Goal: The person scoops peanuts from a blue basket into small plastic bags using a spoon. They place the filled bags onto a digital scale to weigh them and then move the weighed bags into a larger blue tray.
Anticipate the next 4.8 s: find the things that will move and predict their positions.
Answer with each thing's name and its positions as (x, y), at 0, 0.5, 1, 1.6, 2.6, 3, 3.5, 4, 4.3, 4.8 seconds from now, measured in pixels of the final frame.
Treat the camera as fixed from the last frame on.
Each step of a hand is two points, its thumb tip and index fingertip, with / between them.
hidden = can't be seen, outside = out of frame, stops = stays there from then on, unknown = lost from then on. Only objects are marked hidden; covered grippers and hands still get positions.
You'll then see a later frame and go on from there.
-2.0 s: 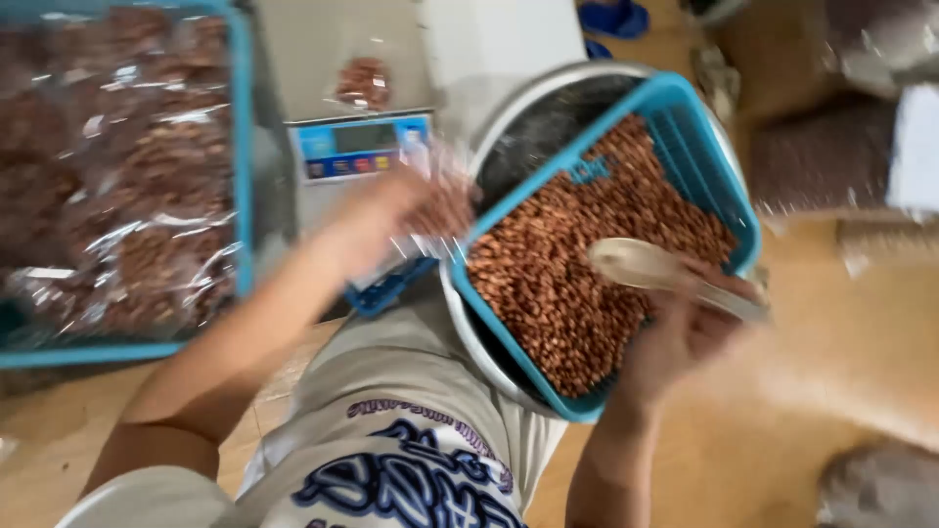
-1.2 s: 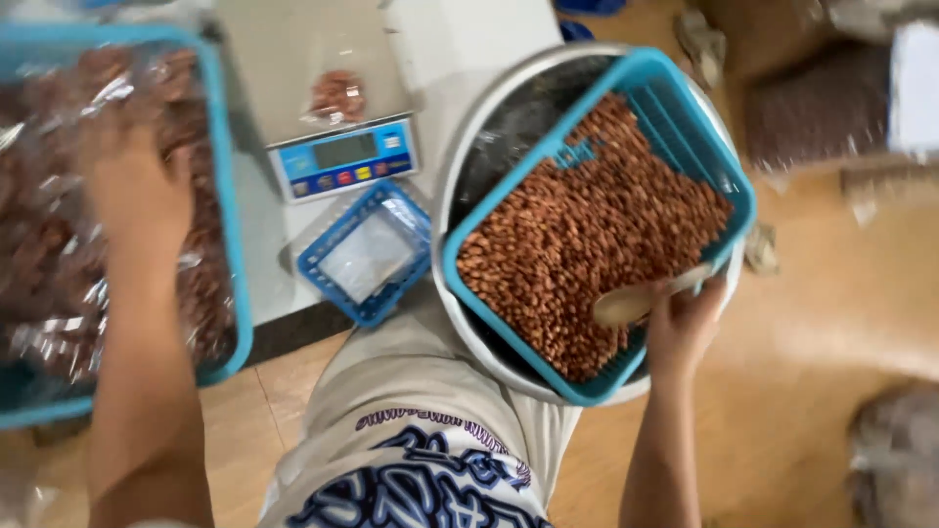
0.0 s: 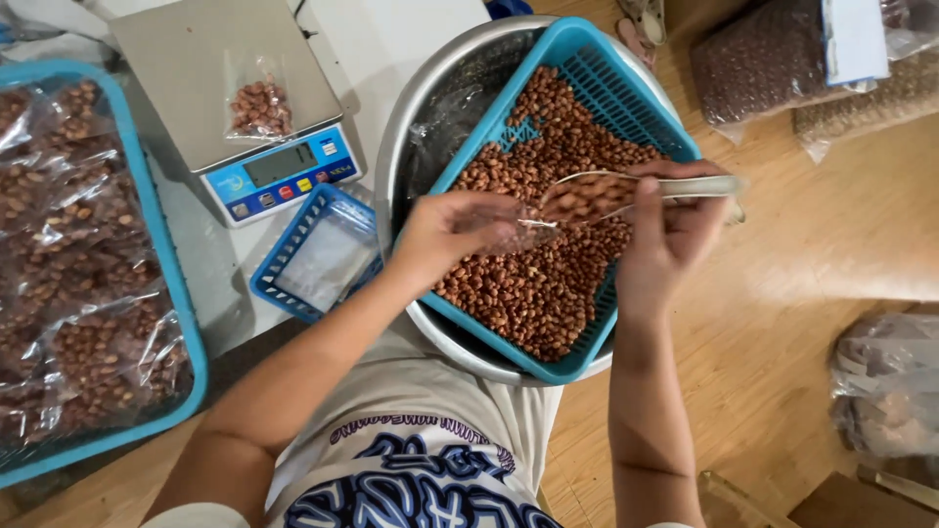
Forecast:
cream plastic spoon: (631, 192) (621, 209) (622, 201) (585, 223) (566, 229) (536, 226) (532, 203) (512, 220) (514, 218) (558, 215)
small clear peanut bag: (260, 106) (260, 106) (260, 106) (260, 106) (308, 151) (260, 103) stops
small clear peanut bag: (516, 233) (542, 248) (517, 250) (217, 64) (262, 93) (198, 32) (449, 247) (484, 300) (472, 292) (251, 64)
left hand: (510, 231)/(511, 199) (551, 235)/(552, 204) (527, 233)/(524, 215) (193, 39)/(186, 30) (268, 109)/(294, 116) (191, 12)/(183, 9) (430, 199)/(455, 185) (487, 276)/(494, 265) (472, 255)/(479, 254) (238, 45)/(222, 24)
right hand: (654, 175)/(675, 174) (638, 196)/(658, 203) (643, 194)/(657, 194) (600, 211)/(614, 210) (577, 218)/(582, 218) (545, 217)/(550, 209) (547, 193)/(563, 197) (525, 205)/(539, 203) (528, 205)/(541, 201) (573, 211)/(585, 211)

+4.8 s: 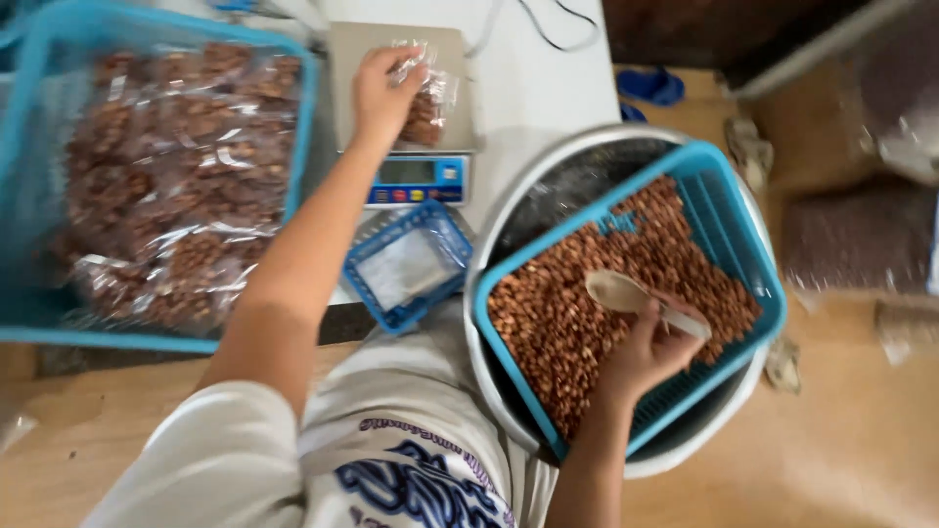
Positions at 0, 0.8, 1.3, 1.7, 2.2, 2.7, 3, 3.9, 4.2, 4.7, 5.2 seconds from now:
cream plastic spoon: (643, 302) (685, 260) (605, 305) (685, 308) (701, 307) (675, 320) (667, 335) (658, 350) (595, 299) (666, 309) (705, 316)
small clear peanut bag: hidden hidden (436, 258) (569, 284) (604, 315) (448, 114) (413, 76) (412, 113) stops
small clear peanut bag: hidden hidden hidden hidden hidden hidden hidden hidden hidden (563, 273) (615, 322)
left hand: (423, 68)/(419, 50) (330, 95)/(325, 53) (434, 261)/(437, 255) (563, 289)/(571, 262) (611, 309)/(618, 280) (432, 96)/(442, 104) (410, 55)/(398, 39) (404, 207)/(409, 210) (419, 285)/(436, 267) (556, 272)/(555, 261) (612, 314)/(622, 290)
right hand: (657, 304)/(670, 308) (699, 267)/(713, 267) (611, 297)/(622, 304) (698, 299)/(721, 303) (712, 300)/(731, 312) (686, 316)/(705, 318) (675, 332)/(695, 334) (657, 347)/(677, 338) (590, 295)/(602, 290) (672, 300)/(689, 299) (720, 307)/(738, 319)

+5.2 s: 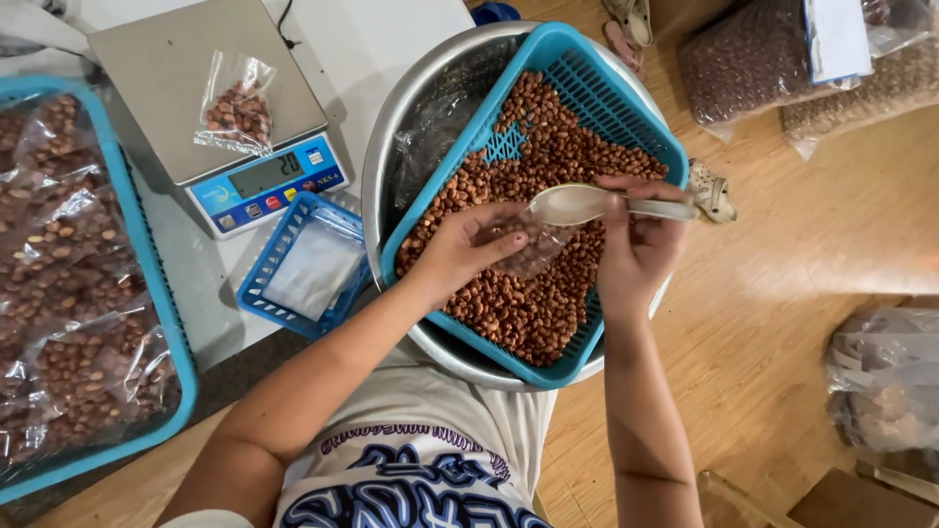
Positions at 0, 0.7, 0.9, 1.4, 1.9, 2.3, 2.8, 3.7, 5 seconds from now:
cream plastic spoon: (606, 207) (570, 236) (565, 226) (510, 222) (495, 232) (514, 226) (523, 219) (515, 225) (588, 207)
small clear peanut bag: (238, 110) (238, 110) (155, 67) (451, 284) (478, 317) (251, 127) outside hidden hidden
small clear peanut bag: (531, 245) (244, 116) (252, 129) (252, 129) (252, 129) (268, 151) outside hidden hidden
left hand: (525, 238)/(529, 209) (224, 79)/(222, 71) (142, 45)/(130, 25) (435, 229)/(455, 245) (478, 271)/(489, 281) (221, 101)/(231, 89) outside (337, 300)/(348, 277) (524, 243)/(521, 207)
right hand: (617, 192)/(635, 198) (579, 229)/(593, 226) (574, 217)/(590, 214) (518, 210)/(531, 212) (499, 219)/(513, 211) (522, 216)/(533, 212) (529, 215)/(543, 205) (517, 219)/(525, 226) (598, 193)/(612, 190)

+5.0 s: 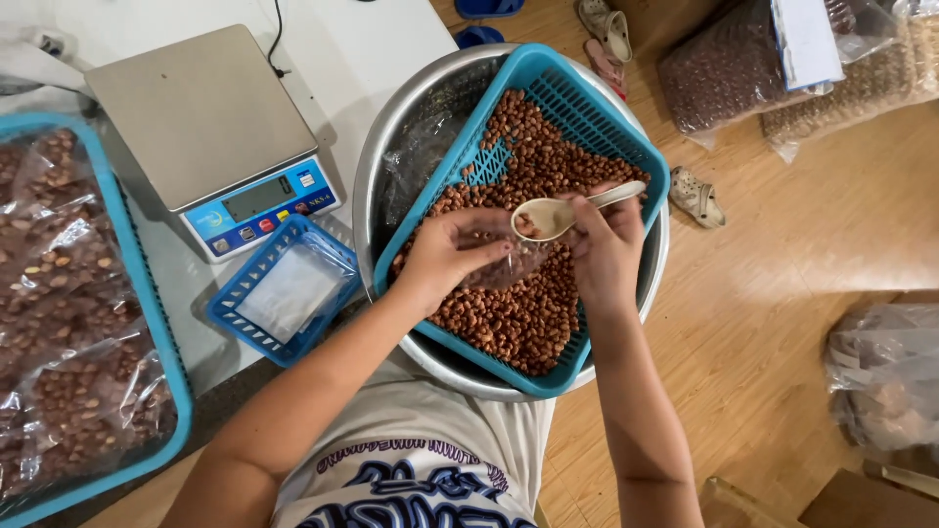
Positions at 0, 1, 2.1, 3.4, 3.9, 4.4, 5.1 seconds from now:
cream plastic spoon: (572, 211) (510, 244) (538, 222) (542, 241) (532, 261) (548, 280) (554, 306)
small clear peanut bag: (506, 261) (209, 152) (209, 152) (165, 96) (435, 328) (14, 201) hidden
small clear peanut bag: hidden hidden (492, 252) (206, 153) (206, 153) (206, 153) (215, 151)
left hand: (512, 248)/(508, 214) (297, 258)/(304, 253) (502, 247)/(502, 209) (121, 63)/(91, 47) (438, 313)/(443, 281) (30, 199)/(41, 185) (194, 96)/(223, 100)
right hand: (581, 197)/(595, 194) (505, 239)/(514, 234) (541, 205)/(550, 213) (553, 231)/(569, 230) (537, 233)/(545, 281) (560, 273)/(576, 276) (565, 299)/(582, 293)

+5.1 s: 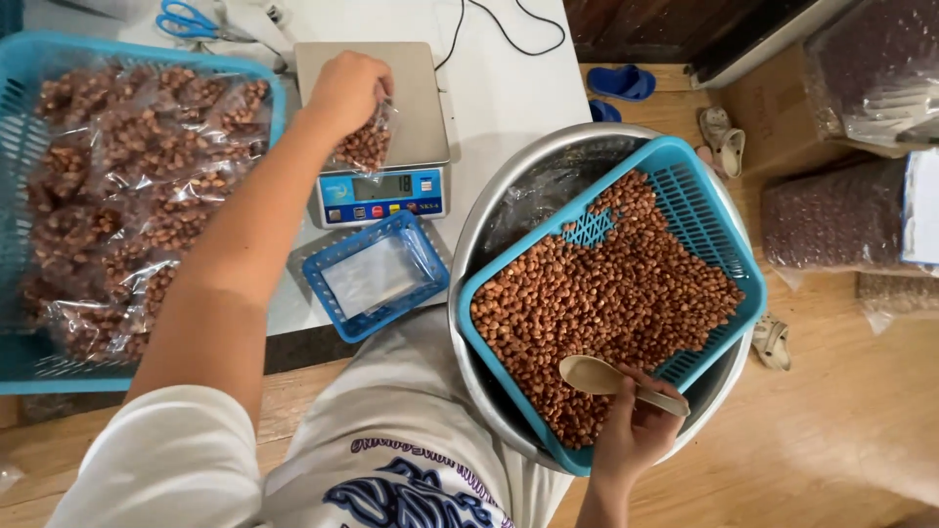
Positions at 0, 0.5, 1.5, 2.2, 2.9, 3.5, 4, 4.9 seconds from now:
cream plastic spoon: (618, 384) (625, 351) (640, 352) (616, 379) (644, 315) (599, 303) (643, 299) (568, 265)
small clear peanut bag: (364, 136) (369, 144) (504, 381) (163, 298) hidden hidden hidden hidden
small clear peanut bag: hidden hidden hidden hidden hidden (462, 246) (605, 303) (412, 138)
left hand: (368, 88)/(389, 98) (370, 112)/(370, 104) (511, 357)/(524, 336) (201, 335)/(206, 298) (393, 302)/(401, 279) (429, 223)/(429, 215) (599, 302)/(609, 270) (381, 122)/(368, 77)
right hand: (631, 382)/(650, 382) (631, 347)/(637, 348) (651, 337)/(658, 352) (632, 382)/(649, 390) (646, 317)/(644, 315) (608, 296)/(618, 295) (655, 295)/(653, 302) (562, 260)/(573, 256)

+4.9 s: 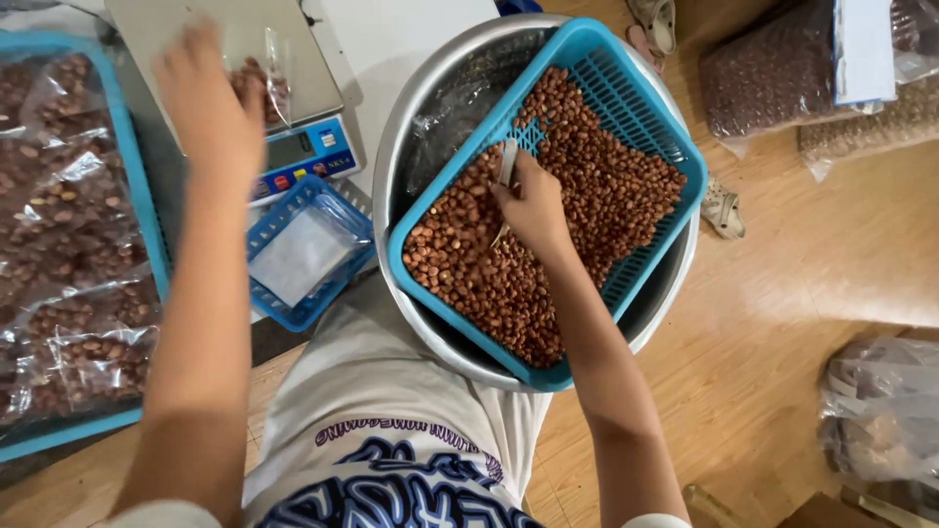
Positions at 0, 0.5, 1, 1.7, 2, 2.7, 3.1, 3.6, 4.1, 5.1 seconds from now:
cream plastic spoon: (503, 191) (531, 204) (654, 164) (600, 186) (558, 224) (568, 222) (572, 223) (561, 271) (556, 281) (555, 246)
small clear peanut bag: (260, 85) (245, 94) (245, 94) (245, 94) (245, 94) outside hidden hidden hidden hidden
small clear peanut bag: hidden (330, 244) (511, 230) (518, 242) (264, 76) (268, 198) (268, 198) (288, 188) (230, 105) (232, 77)
left hand: (248, 74)/(208, 19) (320, 240)/(329, 232) (512, 224)/(511, 203) (523, 229)/(518, 208) (247, 57)/(255, 47) outside (62, 344)/(29, 346) (255, 188)/(241, 164) (199, 206)/(247, 108) (206, 55)/(171, 11)
right hand: (495, 187)/(506, 180) (543, 193)/(550, 189) (666, 152)/(685, 152) (610, 178)/(621, 176) (569, 216)/(579, 210) (575, 215)/(591, 212) (581, 217)/(599, 216) (566, 288)/(569, 277) (569, 278)/(576, 276) (568, 240)/(587, 230)

